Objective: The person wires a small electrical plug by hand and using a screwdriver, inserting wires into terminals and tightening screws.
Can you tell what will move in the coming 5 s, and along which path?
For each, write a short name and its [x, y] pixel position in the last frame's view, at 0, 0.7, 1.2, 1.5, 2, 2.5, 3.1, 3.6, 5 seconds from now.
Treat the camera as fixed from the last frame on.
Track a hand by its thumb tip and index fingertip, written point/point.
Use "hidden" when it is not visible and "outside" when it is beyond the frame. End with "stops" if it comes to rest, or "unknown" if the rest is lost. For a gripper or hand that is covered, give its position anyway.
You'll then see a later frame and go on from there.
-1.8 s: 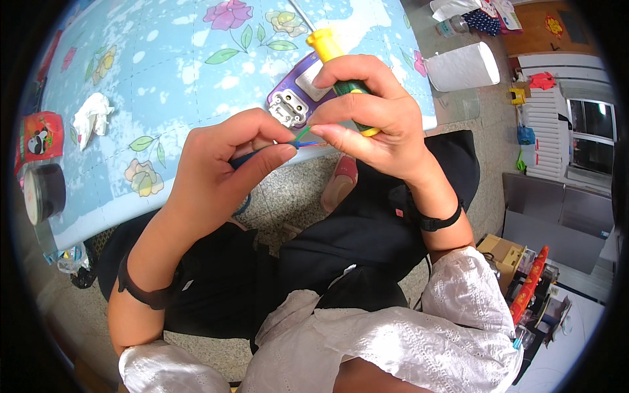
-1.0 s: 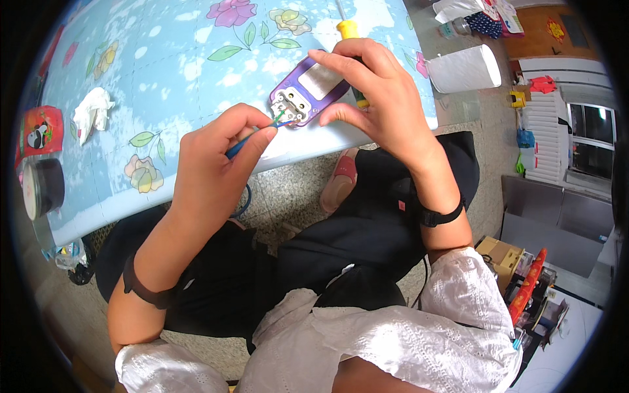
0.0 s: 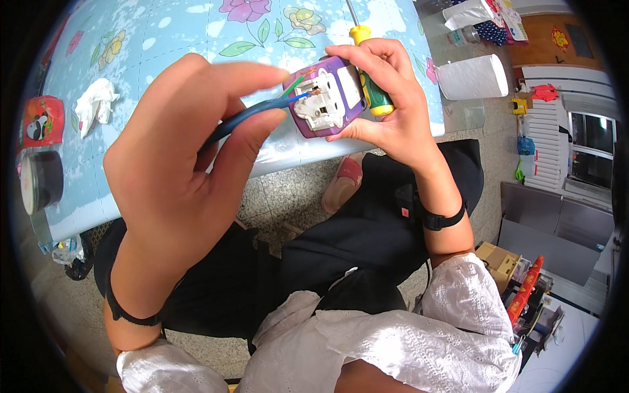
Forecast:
green and yellow screwdriver: [366, 57] [366, 54] [367, 52] [363, 51] [366, 46] [374, 48] [377, 61] [409, 69] [359, 56]
purple electrical plug body: [325, 96] [324, 103] [323, 107] [327, 108] [331, 109] [324, 107] [327, 102] stops
blue two-wire cable: [244, 115] [278, 117] [301, 119] [285, 117] [240, 138] [244, 140] [241, 122] [257, 124] [260, 122]

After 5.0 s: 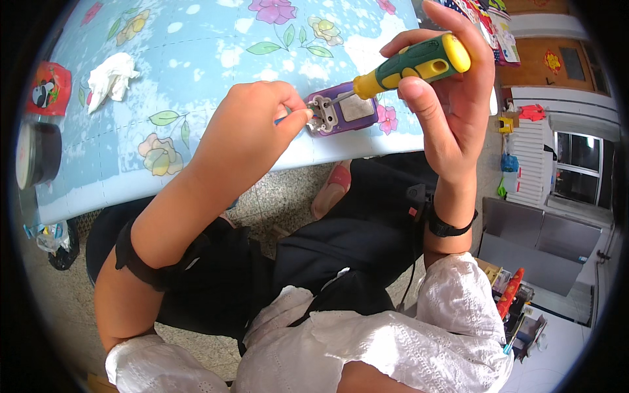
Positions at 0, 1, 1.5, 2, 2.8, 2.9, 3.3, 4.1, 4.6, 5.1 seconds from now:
green and yellow screwdriver: [391, 75] [406, 69] [406, 69] [414, 77] [366, 115] [371, 113] [377, 117] [381, 128] [382, 125] [386, 129]
purple electrical plug body: [341, 109] [341, 109] [341, 109] [341, 109] [333, 110] [337, 107] [340, 103] [344, 98] [342, 99] [348, 95]
blue two-wire cable: [280, 121] [238, 190] [279, 131] [282, 132] [277, 128] [274, 124] [268, 111] [263, 97] [265, 100] [265, 102]
left hand: [302, 115]/[293, 112] [303, 123]/[302, 117] [306, 132]/[302, 126] [307, 127]/[305, 118] [300, 125]/[296, 116] [300, 123]/[297, 113] [305, 108]/[298, 106] [305, 91]/[300, 87] [304, 90]/[297, 90] [305, 90]/[299, 92]
right hand: [398, 86]/[432, 13] [407, 81]/[435, 12] [408, 79]/[437, 11] [421, 77]/[460, 19] [350, 133]/[343, 81] [351, 129]/[348, 75] [350, 127]/[356, 71] [343, 125]/[364, 66] [338, 129]/[361, 66] [338, 127]/[368, 67]

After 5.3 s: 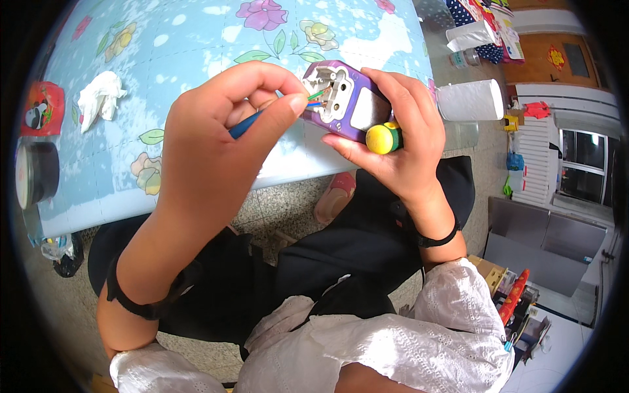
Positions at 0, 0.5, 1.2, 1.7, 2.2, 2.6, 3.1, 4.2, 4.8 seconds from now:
green and yellow screwdriver: [385, 138] [382, 132] [367, 191] [426, 161] [411, 180] [426, 196] [418, 183] [408, 163] [393, 159]
blue two-wire cable: [246, 125] [260, 139] [322, 129] [279, 152] [287, 173] [341, 173] [287, 175] [274, 163] [266, 160]
left hand: [288, 108]/[285, 103] [319, 126]/[319, 105] [310, 119]/[318, 120] [325, 146]/[325, 138] [334, 174]/[332, 170] [332, 163]/[329, 171] [338, 171]/[332, 174] [311, 164]/[308, 161] [306, 160]/[306, 158]
right hand: [334, 136]/[370, 73] [336, 146]/[357, 84] [326, 155]/[343, 153] [363, 143]/[372, 118] [357, 164]/[367, 148] [369, 170]/[378, 138] [362, 172]/[369, 165] [348, 169]/[352, 151] [346, 176]/[351, 153]

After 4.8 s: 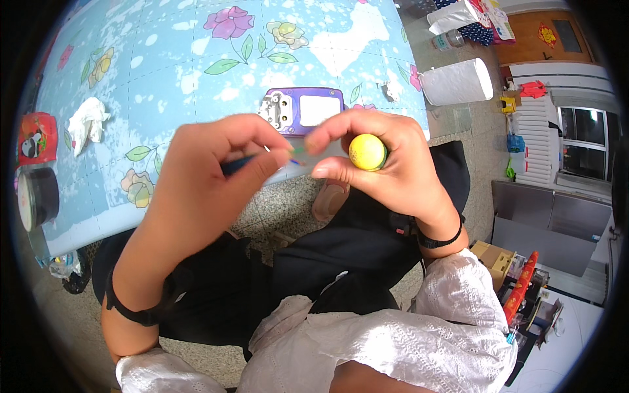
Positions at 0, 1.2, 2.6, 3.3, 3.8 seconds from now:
green and yellow screwdriver: [369, 151] hidden [356, 135] [347, 122] [358, 126]
purple electrical plug body: [303, 110] hidden [290, 110] [301, 100] [301, 101]
blue two-wire cable: [239, 164] [221, 102] [232, 98] [225, 156] [228, 145]
left hand: [278, 160]/[279, 158] [193, 111]/[220, 95] [290, 145]/[268, 64] [230, 85]/[235, 75] [268, 139]/[259, 69]

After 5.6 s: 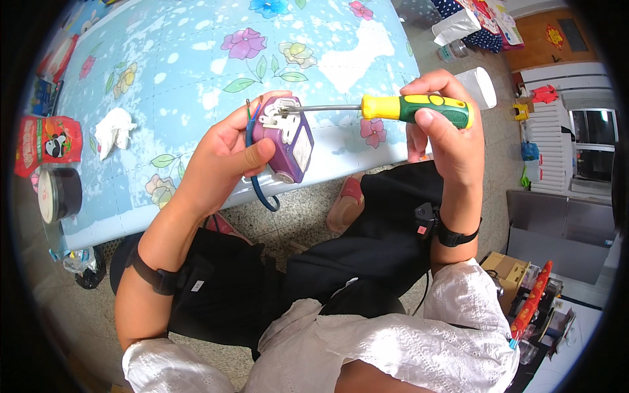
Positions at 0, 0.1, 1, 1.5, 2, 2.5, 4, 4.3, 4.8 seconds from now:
green and yellow screwdriver: [393, 108] [394, 108] [391, 116] [386, 110] [387, 104] [390, 107] [387, 105] [380, 103] [395, 102]
purple electrical plug body: [285, 139] [286, 139] [285, 148] [282, 144] [281, 145] [282, 150] [277, 148] stops
blue two-wire cable: [252, 157] [253, 157] [251, 164] [248, 164] [246, 165] [246, 163] [242, 168] [242, 175] [245, 180]
left hand: [273, 134]/[284, 99] [282, 138]/[288, 100] [271, 133]/[285, 106] [265, 128]/[282, 104] [267, 131]/[278, 104] [272, 142]/[278, 108] [261, 135]/[275, 107] [256, 136]/[271, 109] [253, 134]/[270, 109]
right hand: [412, 115]/[404, 94] [418, 117]/[409, 97] [403, 125]/[409, 82] [403, 114]/[419, 62] [402, 122]/[424, 62] [404, 117]/[420, 68] [408, 120]/[423, 59] [395, 113]/[409, 55] [398, 117]/[424, 57]

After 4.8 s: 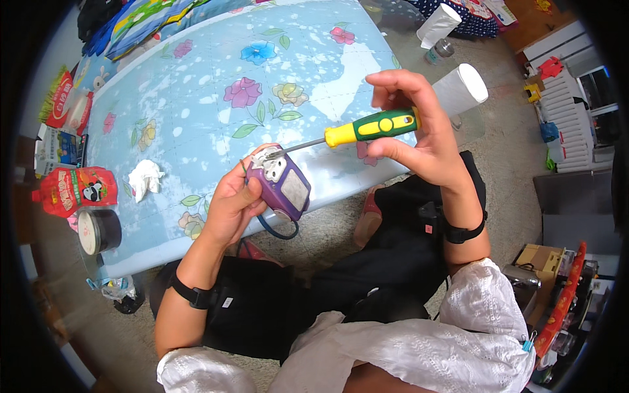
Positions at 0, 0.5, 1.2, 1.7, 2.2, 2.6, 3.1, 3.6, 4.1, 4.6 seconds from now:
green and yellow screwdriver: [354, 132] [351, 140] [348, 124] [304, 122] [297, 123] stops
blue two-wire cable: [258, 211] [258, 217] [255, 211] [249, 193] [255, 196] [255, 195] [254, 193] [253, 194] [253, 194] [244, 194]
left hand: [255, 175]/[272, 148] [257, 178]/[273, 151] [256, 175]/[274, 150] [282, 202]/[280, 150] [294, 211]/[287, 155] [295, 211]/[288, 154] [292, 204]/[287, 149] [291, 204]/[286, 148] stops
right hand: [367, 141]/[373, 83] [364, 140]/[362, 95] [372, 126]/[361, 98] [319, 134]/[323, 110] [301, 179]/[294, 164] [308, 178]/[290, 161] [307, 176]/[293, 161] [305, 172]/[294, 157] [308, 172]/[295, 160] [336, 118]/[336, 115]

